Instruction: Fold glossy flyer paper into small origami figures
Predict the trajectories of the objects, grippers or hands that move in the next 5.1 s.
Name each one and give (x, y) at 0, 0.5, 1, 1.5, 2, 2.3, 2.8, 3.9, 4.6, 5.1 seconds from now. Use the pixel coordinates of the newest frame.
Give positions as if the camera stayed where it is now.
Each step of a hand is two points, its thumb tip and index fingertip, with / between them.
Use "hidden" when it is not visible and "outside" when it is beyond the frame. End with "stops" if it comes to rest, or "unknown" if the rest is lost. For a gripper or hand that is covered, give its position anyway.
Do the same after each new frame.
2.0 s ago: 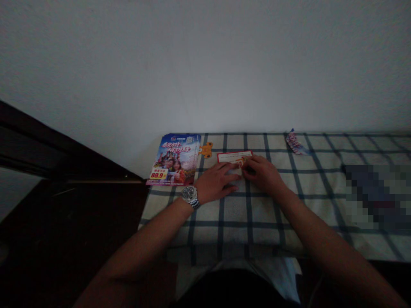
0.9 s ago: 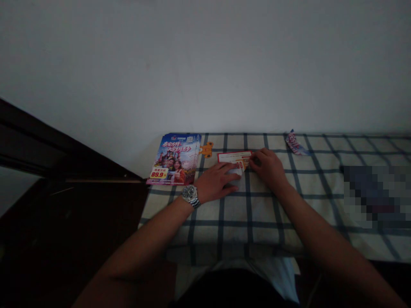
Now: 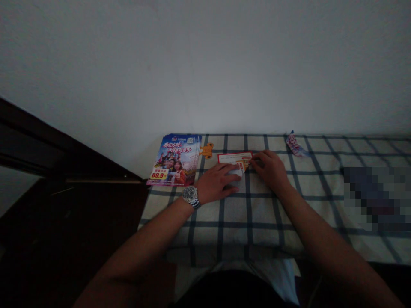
right hand: (252, 161)/(252, 160) (247, 167)/(248, 167) (254, 159)/(254, 160) (256, 158)/(256, 160) (248, 173)/(246, 175) (254, 164)/(253, 165) (255, 162)/(253, 163) (245, 175)/(238, 169) (245, 176)/(237, 171) (243, 181)/(236, 177)

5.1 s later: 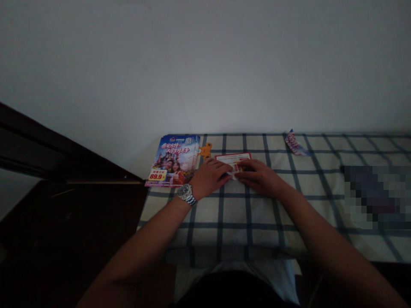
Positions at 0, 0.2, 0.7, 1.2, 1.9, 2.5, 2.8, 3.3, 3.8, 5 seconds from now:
left hand: (232, 177)/(232, 172) (232, 176)/(229, 166) (226, 172)/(227, 170) (229, 170)/(229, 169) (229, 169)/(229, 167) (230, 168)/(230, 166) (231, 169)/(231, 169) (233, 177)/(236, 171) (234, 183)/(239, 170) (236, 186)/(240, 171)
right hand: (243, 181)/(235, 177) (241, 183)/(234, 179) (242, 183)/(234, 180) (242, 184)/(235, 181) (243, 184)/(235, 182) (243, 185)/(236, 183) (242, 182)/(233, 174) (243, 179)/(235, 170) (245, 174)/(238, 168) (244, 172)/(240, 167)

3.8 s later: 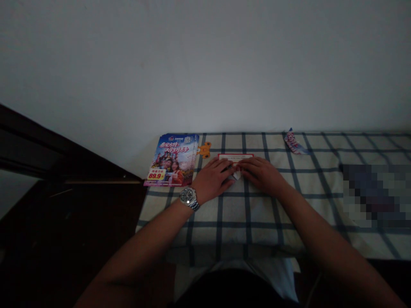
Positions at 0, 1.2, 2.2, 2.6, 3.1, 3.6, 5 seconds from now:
left hand: (234, 182)/(238, 169) (235, 185)/(240, 170) (234, 185)/(240, 170) (233, 182)/(237, 173) (232, 185)/(237, 177) (231, 186)/(238, 178) (226, 177)/(233, 175)

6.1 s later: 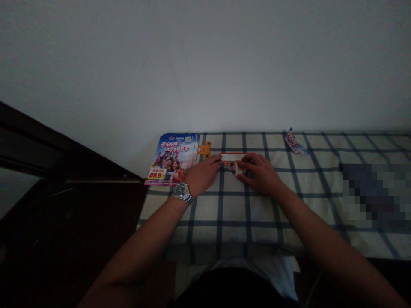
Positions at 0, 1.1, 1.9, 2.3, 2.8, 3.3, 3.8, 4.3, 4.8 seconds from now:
left hand: (217, 168)/(224, 163) (234, 182)/(237, 169) (235, 184)/(240, 169) stops
right hand: (240, 175)/(237, 165) (241, 174)/(236, 164) (247, 165)/(243, 162) (247, 161)/(246, 161) (248, 160)/(246, 161) (247, 161)/(246, 161) (246, 165)/(246, 165) (245, 170)/(245, 165) (242, 177)/(244, 166)

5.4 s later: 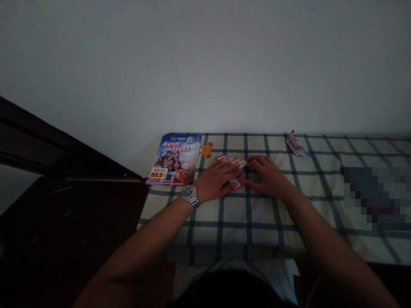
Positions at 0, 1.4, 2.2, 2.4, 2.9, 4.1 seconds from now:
right hand: (245, 181)/(245, 169) (251, 168)/(247, 168) (249, 170)/(246, 166) (246, 174)/(244, 165) (241, 177)/(243, 165) (245, 173)/(243, 163)

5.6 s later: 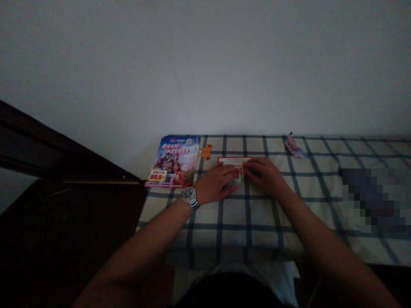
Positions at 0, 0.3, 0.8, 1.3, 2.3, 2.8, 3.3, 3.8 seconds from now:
left hand: (238, 189)/(241, 178) (238, 190)/(242, 181) (238, 186)/(241, 180) (229, 174)/(230, 161) (229, 175)/(230, 162) (229, 175)/(231, 161) (229, 175)/(232, 160) (230, 175)/(233, 169)
right hand: (246, 172)/(243, 167) (244, 174)/(243, 170) (244, 174)/(243, 170) (242, 175)/(241, 172) (242, 176)/(244, 158) (242, 176)/(243, 160) (242, 176)/(242, 164) (242, 176)/(239, 169)

